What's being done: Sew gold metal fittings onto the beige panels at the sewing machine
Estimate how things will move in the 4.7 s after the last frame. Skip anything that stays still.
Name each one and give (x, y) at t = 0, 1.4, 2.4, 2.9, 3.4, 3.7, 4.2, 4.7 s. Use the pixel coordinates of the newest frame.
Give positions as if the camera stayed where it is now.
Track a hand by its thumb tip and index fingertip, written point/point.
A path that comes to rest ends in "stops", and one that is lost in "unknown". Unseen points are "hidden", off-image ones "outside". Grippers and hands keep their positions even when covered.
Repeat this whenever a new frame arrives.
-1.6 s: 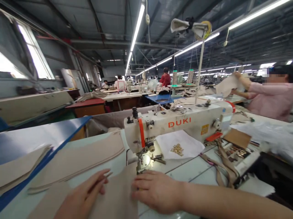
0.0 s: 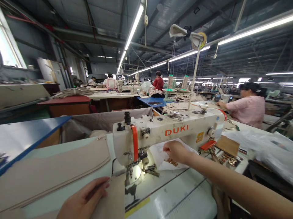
small beige fabric tab: (110, 181) (112, 198) (110, 206) (107, 214) (111, 212) (112, 205) (112, 205) (118, 206)
gold metal ring fitting: hidden (118, 193) (115, 204) (111, 210) (114, 208) (116, 201) (116, 202) (121, 203)
left hand: (100, 185)/(105, 182) (111, 201)/(115, 205) (109, 197)/(110, 199) (115, 212)/(111, 212) (109, 217)/(109, 216) (111, 209)/(105, 211) (113, 203)/(108, 205) (113, 209)/(114, 206)
right hand: (168, 153)/(164, 154) (117, 199)/(116, 198) (113, 204)/(120, 200) (110, 210)/(118, 206) (119, 210)/(118, 214) (119, 203)/(121, 205) (117, 205)/(119, 197) (126, 205)/(124, 211)

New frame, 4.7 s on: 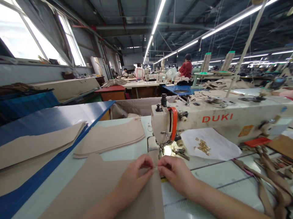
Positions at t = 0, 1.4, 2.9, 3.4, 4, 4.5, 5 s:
small beige fabric tab: (155, 168) (159, 160) (159, 162) stops
left hand: (152, 169)/(153, 167) (157, 165)/(160, 170) (156, 164)/(160, 166) (159, 164)/(162, 168) (159, 164)/(161, 168) (158, 164)/(161, 169) (159, 163)/(160, 169)
right hand: (161, 170)/(160, 173) (161, 161)/(162, 167) (166, 168)/(161, 168) (167, 167)/(162, 168) (167, 169)/(164, 169) (171, 176)/(168, 175) (163, 185)/(164, 184)

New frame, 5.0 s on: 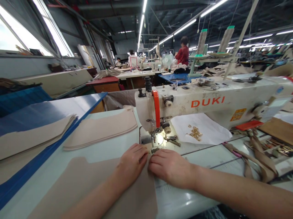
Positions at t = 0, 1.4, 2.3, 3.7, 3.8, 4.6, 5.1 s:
beige panel: (98, 191) (97, 192) (99, 190) (114, 165) (115, 164) (114, 166) (113, 174)
small beige fabric tab: (149, 151) (148, 151) (149, 151) (153, 139) (153, 139) (153, 139) (153, 142)
left hand: (147, 152)/(149, 158) (149, 152)/(150, 157) (149, 151)/(150, 157) (154, 140)/(158, 141) (154, 140)/(158, 141) (152, 140)/(155, 141) (150, 148)/(155, 143)
right hand: (151, 172)/(153, 171) (151, 167)/(151, 166) (151, 167)/(152, 167) (157, 152)/(157, 151) (157, 152)/(156, 150) (156, 151)/(156, 149) (156, 157)/(158, 156)

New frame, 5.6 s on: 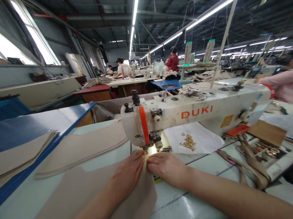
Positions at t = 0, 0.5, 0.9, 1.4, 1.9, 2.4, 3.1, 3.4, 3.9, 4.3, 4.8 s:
beige panel: (98, 198) (99, 197) (99, 200) outside (83, 174) (90, 143) (85, 146) stops
beige panel: (19, 155) (19, 155) (19, 155) (19, 155) (19, 155) (19, 155) outside outside outside outside outside
small beige fabric tab: (146, 156) (146, 156) (146, 155) (136, 174) hidden hidden hidden hidden hidden hidden hidden
left hand: (143, 163)/(147, 156) (143, 162)/(148, 156) (143, 164)/(146, 157) outside/(123, 204) unknown
right hand: (149, 174)/(152, 173) (150, 173)/(151, 172) (149, 176)/(149, 174) (144, 197)/(140, 196) (142, 192)/(132, 192) (144, 189)/(134, 192) (142, 191)/(133, 194) (142, 194)/(133, 196) (139, 213)/(125, 204) (143, 207)/(129, 199) (142, 209)/(128, 202)

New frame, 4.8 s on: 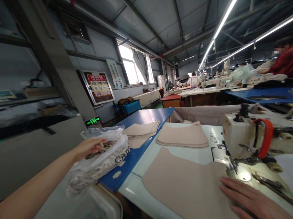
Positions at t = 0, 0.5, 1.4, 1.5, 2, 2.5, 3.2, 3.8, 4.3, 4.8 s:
small beige fabric tab: (103, 144) (156, 146) (197, 159) (202, 160) (228, 169) (239, 181) (229, 171) (227, 169) (225, 169) (228, 174)
gold metal ring fitting: hidden hidden hidden hidden hidden (262, 179) (234, 173) (231, 170) (232, 170) (231, 174)
left hand: (108, 138)/(107, 141) (155, 146)/(153, 146) unknown
right hand: (235, 207)/(220, 189) (236, 204)/(220, 187) outside outside outside (269, 184)/(264, 182) (234, 171)/(234, 172) (233, 173)/(230, 173) (234, 169)/(234, 171) (233, 172)/(234, 174)

